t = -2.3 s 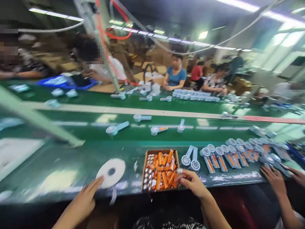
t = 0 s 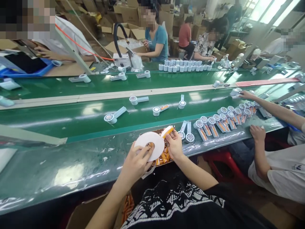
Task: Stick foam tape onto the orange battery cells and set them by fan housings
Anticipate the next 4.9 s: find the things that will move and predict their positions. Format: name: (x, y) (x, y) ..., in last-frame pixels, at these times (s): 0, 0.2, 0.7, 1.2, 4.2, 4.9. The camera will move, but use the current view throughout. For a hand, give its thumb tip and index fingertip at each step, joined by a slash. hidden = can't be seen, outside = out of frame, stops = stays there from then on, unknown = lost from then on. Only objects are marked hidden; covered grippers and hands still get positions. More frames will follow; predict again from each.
white foam tape roll: (150, 146) (160, 152) (109, 160) hidden hidden (146, 146)
orange battery cell: (168, 132) (176, 120) (215, 139) (226, 148) (165, 111) (165, 111)
orange battery cell: hidden hidden hidden hidden (175, 129) (165, 137)
light blue fan housing: (182, 102) (182, 102) (182, 102) (186, 100) (160, 112) (160, 112)
left hand: (151, 156)/(154, 146) (158, 164)/(164, 155) (129, 151)/(128, 140) (195, 106)/(190, 102) unknown
right hand: (165, 135)/(167, 130) (175, 119)/(177, 116) (214, 141)/(216, 140) (224, 150)/(223, 151) (175, 125)/(169, 123) (165, 141)/(161, 132)

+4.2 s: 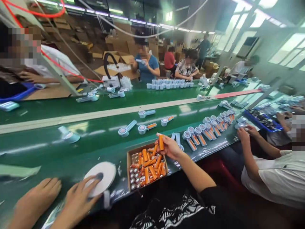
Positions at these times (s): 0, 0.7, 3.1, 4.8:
white foam tape roll: hidden (134, 166) (98, 178) (98, 178)
orange battery cell: (161, 142) (139, 151) (205, 155) (124, 130)
light blue fan housing: (146, 113) (146, 113) (160, 108) (127, 130)
right hand: (160, 138)/(156, 137) (152, 156)/(148, 147) (208, 152)/(206, 151) (136, 127)/(136, 127)

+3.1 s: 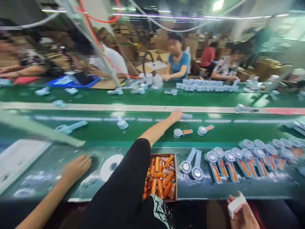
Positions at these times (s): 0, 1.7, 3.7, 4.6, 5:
white foam tape roll: (112, 167) (112, 167) hidden (140, 168) (139, 163)
orange battery cell: (236, 205) (148, 135) (174, 131) stops
light blue fan housing: (183, 116) (145, 134) (168, 133) stops
left hand: (167, 120)/(166, 115) (148, 127)/(149, 128) unknown
right hand: (242, 199)/(237, 190) (154, 133)/(154, 133) (155, 161)/(152, 161) (154, 168)/(166, 164) (152, 169)/(154, 156)

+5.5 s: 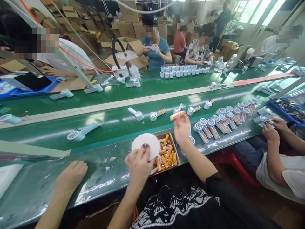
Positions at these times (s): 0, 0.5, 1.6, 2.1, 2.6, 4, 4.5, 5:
white foam tape roll: (146, 148) (109, 159) (109, 159) (109, 159) (109, 159) hidden (107, 152) (107, 159)
orange battery cell: (178, 116) (222, 139) (164, 131) hidden hidden (147, 123) stops
light blue fan housing: (178, 109) (178, 109) hidden (140, 128) (143, 126) (140, 124) stops
left hand: (149, 153)/(145, 146) (153, 141)/(152, 133) unknown
right hand: (179, 116)/(182, 114) (215, 137)/(213, 137) (163, 129)/(163, 123) (141, 126)/(143, 125) (147, 131)/(146, 132) unknown

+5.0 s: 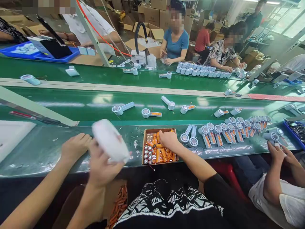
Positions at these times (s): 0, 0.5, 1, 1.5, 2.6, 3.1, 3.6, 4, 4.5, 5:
white foam tape roll: (111, 140) (142, 138) (148, 140) (149, 141) (112, 146) (111, 147) (110, 148) stops
orange battery cell: hidden (163, 133) (168, 132) (165, 135) (206, 124) (214, 142) (216, 147) (205, 143) (186, 139) (171, 117)
light blue fan housing: (169, 103) (169, 103) (169, 103) (169, 103) (169, 103) (169, 103) (175, 107) (182, 111) (160, 118) (166, 123)
left hand: (125, 151)/(121, 142) (139, 149)/(144, 143) (143, 150)/(150, 143) (143, 150)/(152, 144) (117, 153)/(115, 147) (180, 107)/(176, 107) unknown
right hand: (161, 138)/(162, 135) (159, 136)/(163, 126) (164, 135)/(166, 129) (160, 137)/(162, 135) (204, 126)/(212, 117) (212, 145)/(214, 137) (219, 151)/(219, 144) (204, 145)/(208, 137) (185, 142)/(188, 132) (170, 120)/(169, 114)

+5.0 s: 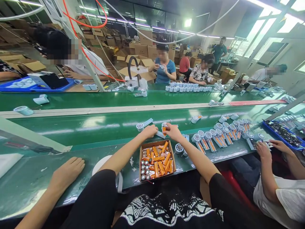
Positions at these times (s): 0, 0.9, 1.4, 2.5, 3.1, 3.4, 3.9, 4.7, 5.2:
white foam tape roll: (102, 166) (102, 166) (102, 166) (102, 166) (102, 166) (104, 166) (112, 158) (123, 155) (139, 151)
orange battery cell: (164, 129) hidden hidden (173, 134) hidden hidden hidden hidden hidden
light blue fan housing: (159, 134) (163, 132) (164, 131) (171, 133) (169, 130) (178, 124) (179, 121) stops
left hand: (160, 136)/(157, 136) (165, 130)/(165, 132) (167, 130)/(165, 130) (171, 128)/(169, 127) (147, 140)/(148, 134) (109, 179)/(109, 171) (112, 178)/(115, 168) (124, 174)/(130, 163) (133, 170)/(143, 160)
right hand: (163, 133)/(163, 127) (165, 135)/(164, 131) (165, 135)/(167, 133) (173, 134)/(174, 132) (173, 134)/(175, 133) (171, 127)/(174, 127) (127, 196)/(131, 199) (153, 151)/(149, 148) (158, 151)/(155, 145)

